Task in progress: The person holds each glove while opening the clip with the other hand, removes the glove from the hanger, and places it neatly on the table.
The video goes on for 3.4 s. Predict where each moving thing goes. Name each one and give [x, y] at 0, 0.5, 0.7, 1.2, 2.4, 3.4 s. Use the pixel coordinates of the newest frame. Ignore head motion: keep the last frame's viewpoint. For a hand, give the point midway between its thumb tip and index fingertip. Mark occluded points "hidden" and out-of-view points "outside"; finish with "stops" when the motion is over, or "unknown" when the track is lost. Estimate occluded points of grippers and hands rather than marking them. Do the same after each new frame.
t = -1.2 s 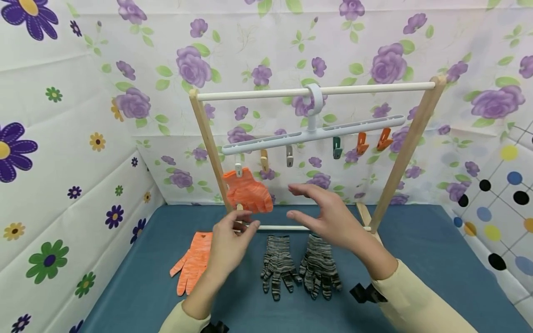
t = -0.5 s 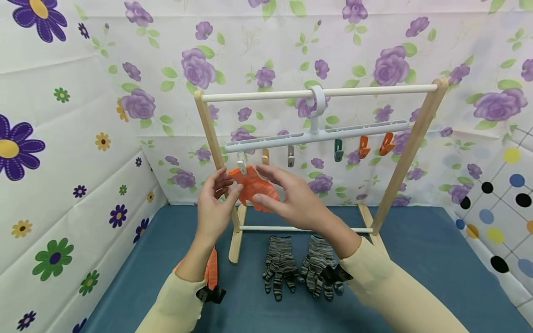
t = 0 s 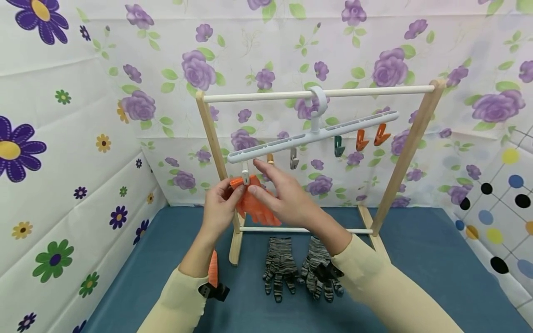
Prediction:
orange knit glove: [257, 203] [259, 210] [259, 214] [255, 221] [240, 236] [242, 264]
pale blue clip hanger: [315, 136] [315, 137] [315, 137] [314, 136] [304, 138] [304, 138]
white clip: [246, 177] [245, 176] [247, 180] [247, 180] [235, 173] [235, 173]
left hand: [244, 183] [246, 187] [246, 190] [244, 198] [233, 211] [239, 239]
right hand: [249, 173] [240, 174] [241, 172] [241, 172] [248, 183] [301, 214]

